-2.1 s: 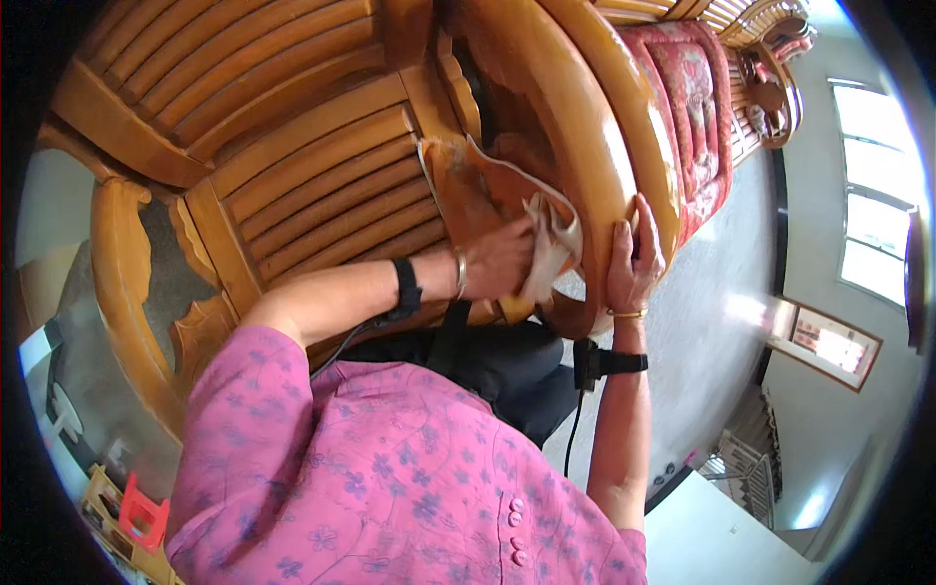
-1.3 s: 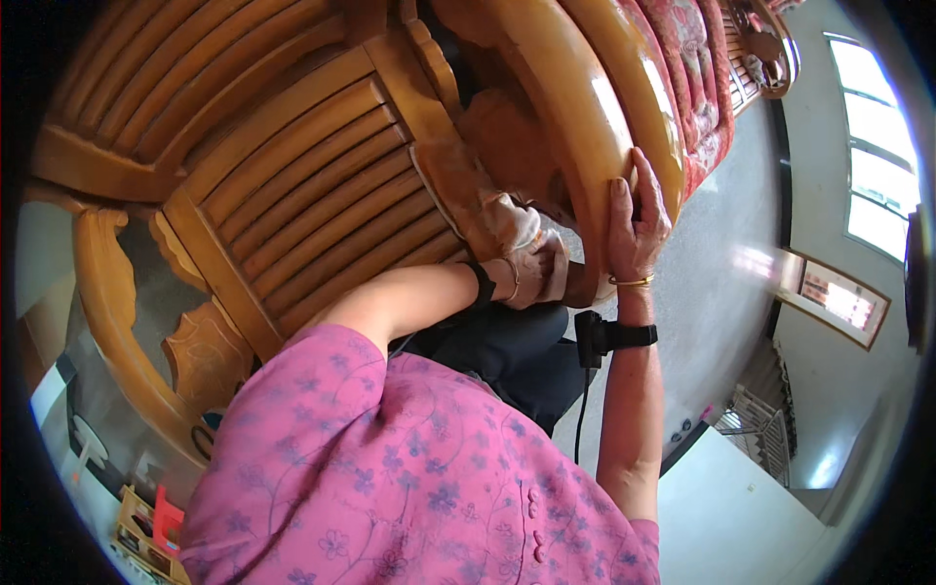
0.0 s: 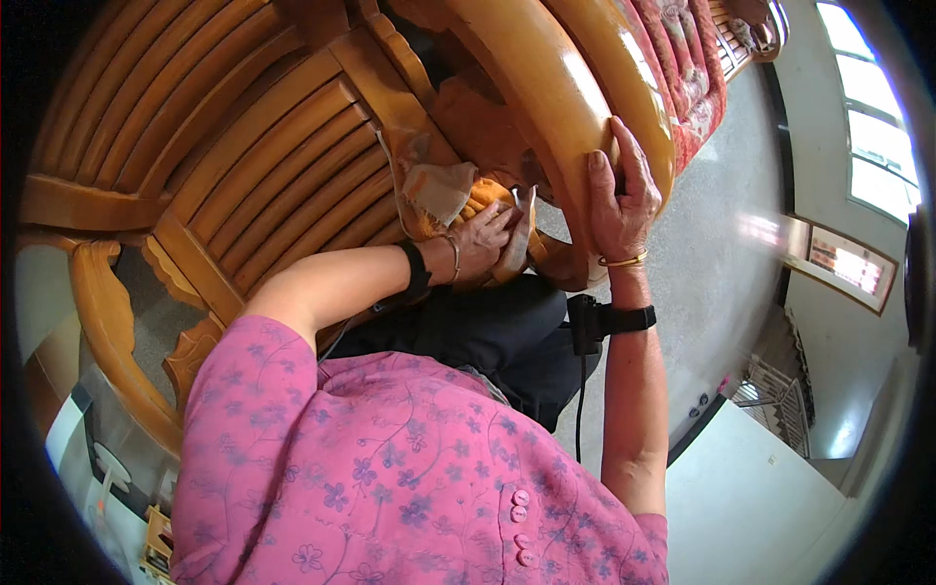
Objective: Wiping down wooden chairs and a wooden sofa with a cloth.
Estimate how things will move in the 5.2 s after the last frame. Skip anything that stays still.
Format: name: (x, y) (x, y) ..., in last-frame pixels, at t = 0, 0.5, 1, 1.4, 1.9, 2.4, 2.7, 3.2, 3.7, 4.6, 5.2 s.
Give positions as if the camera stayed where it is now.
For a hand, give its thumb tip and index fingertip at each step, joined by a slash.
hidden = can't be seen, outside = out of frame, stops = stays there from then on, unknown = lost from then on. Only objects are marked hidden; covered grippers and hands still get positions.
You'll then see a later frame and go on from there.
orange and white cloth: (465, 202) (472, 212) (486, 248) (529, 256) (506, 270) (480, 212) (407, 108) (448, 17) outside hidden hidden
left hand: (501, 252)/(515, 227) (507, 267)/(520, 252) (566, 222)/(587, 233) (537, 185)/(575, 206) (588, 261)/(587, 275) (471, 140)/(525, 167) (343, 68)/(424, 65) (498, 69)/(484, 13) outside unknown

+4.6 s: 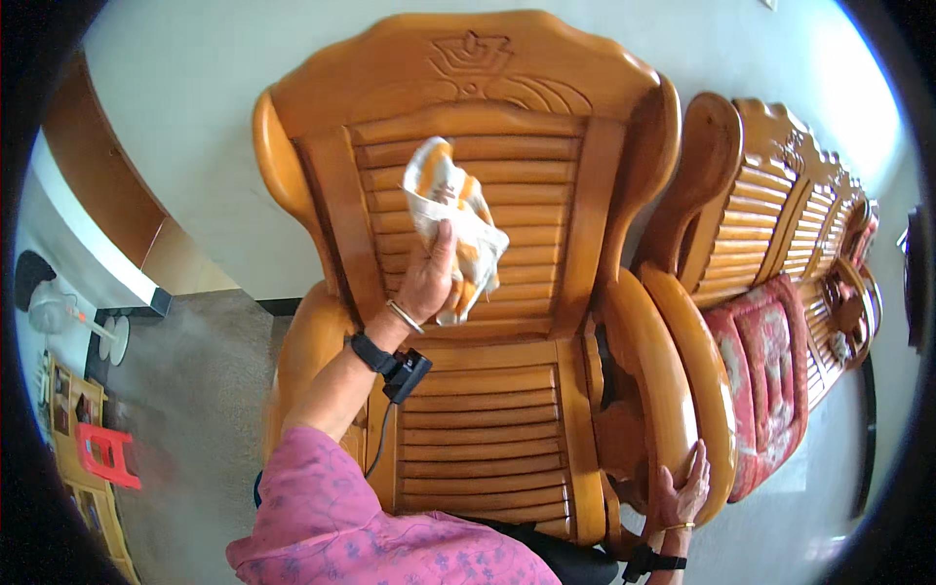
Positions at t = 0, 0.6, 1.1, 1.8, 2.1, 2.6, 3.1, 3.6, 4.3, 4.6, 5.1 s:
orange and white cloth: (456, 227) (299, 116) (464, 83) (520, 185) (428, 170) (539, 167) (380, 208) (434, 196) (494, 203) (387, 221) (483, 202)
left hand: (449, 227)/(471, 221) (305, 75)/(292, 70) (598, 56)/(579, 29) (527, 183)/(527, 156) (438, 167)/(429, 135) (566, 173)/(573, 161) (381, 183)/(369, 175) (474, 197)/(468, 174) (502, 184)/(497, 164) (393, 206)/(384, 180) (522, 205)/(518, 189)

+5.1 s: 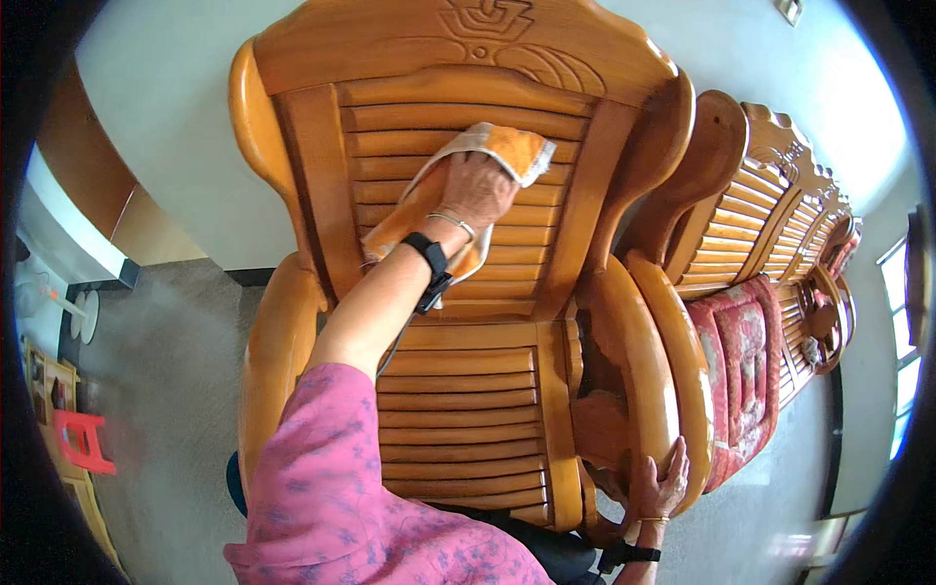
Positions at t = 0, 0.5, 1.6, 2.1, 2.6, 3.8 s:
orange and white cloth: (475, 175) (486, 230) (510, 213) (436, 236) hidden (385, 257)
left hand: (518, 182)/(514, 165) (492, 210)/(498, 185) (529, 192)/(528, 175) (437, 202)/(433, 185) unknown

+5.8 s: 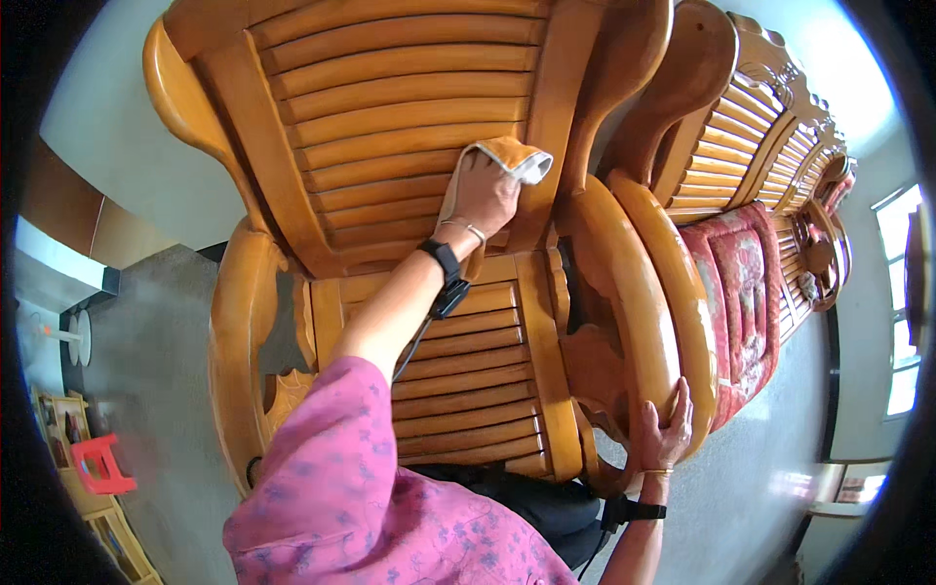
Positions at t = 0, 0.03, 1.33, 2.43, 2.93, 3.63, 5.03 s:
orange and white cloth: (497, 173) (496, 174) (418, 290) (494, 196) (335, 230) (352, 252) (348, 275)
left hand: (517, 178)/(523, 159) (516, 179)/(524, 160) (433, 296)/(434, 269) (534, 222)/(519, 185) (367, 232)/(348, 196) (393, 257)/(375, 232) (348, 259)/(331, 233)

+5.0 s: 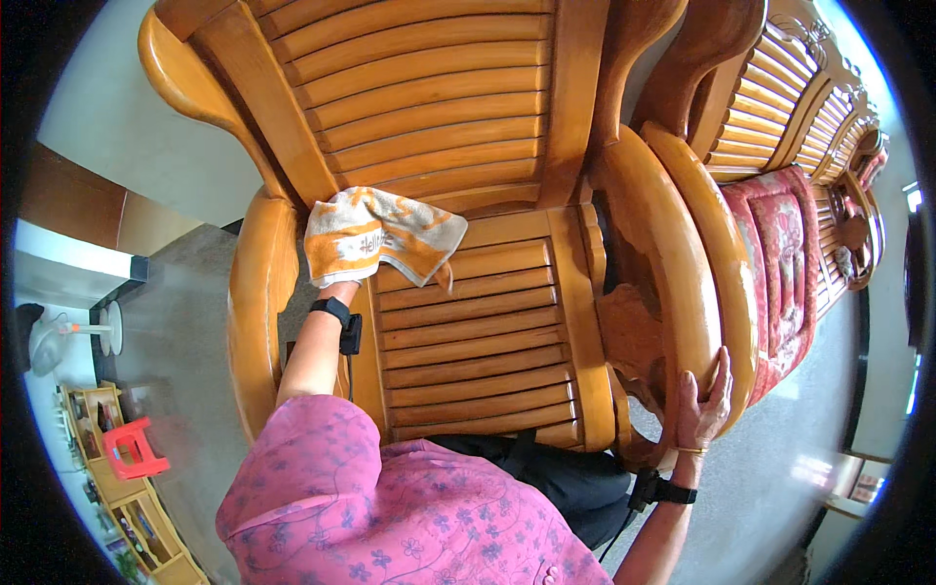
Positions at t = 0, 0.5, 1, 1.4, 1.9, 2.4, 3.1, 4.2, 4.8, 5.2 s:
orange and white cloth: (373, 237) (435, 215) (515, 192) outside (518, 127) (509, 237) (392, 237) (270, 79) (360, 229) (270, 181)
left hand: (372, 220)/(354, 195) (462, 213)/(455, 193) (546, 194)/(541, 176) (545, 36)/(541, 7) unknown

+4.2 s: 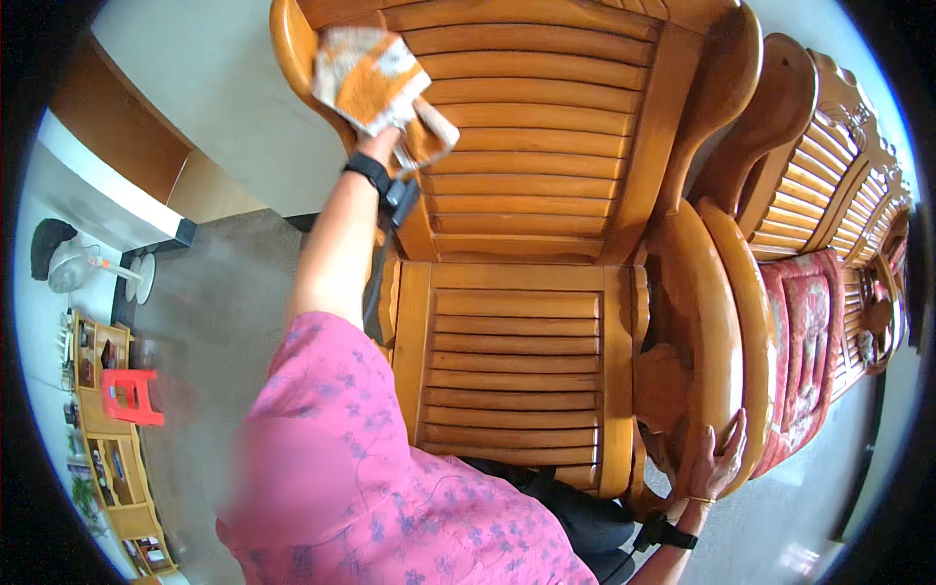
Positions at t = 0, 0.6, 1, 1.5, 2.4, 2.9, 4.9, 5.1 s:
orange and white cloth: (377, 91) (431, 251) (360, 185) (351, 220) (457, 260) (571, 292) (579, 289) (582, 289)
left hand: (416, 105)/(410, 95) (442, 229)/(436, 229) (389, 177)/(378, 164) (377, 211)/(360, 201) (470, 259)/(461, 243) (569, 329)/(585, 293) (585, 322)/(596, 296) (589, 321)/(598, 296)

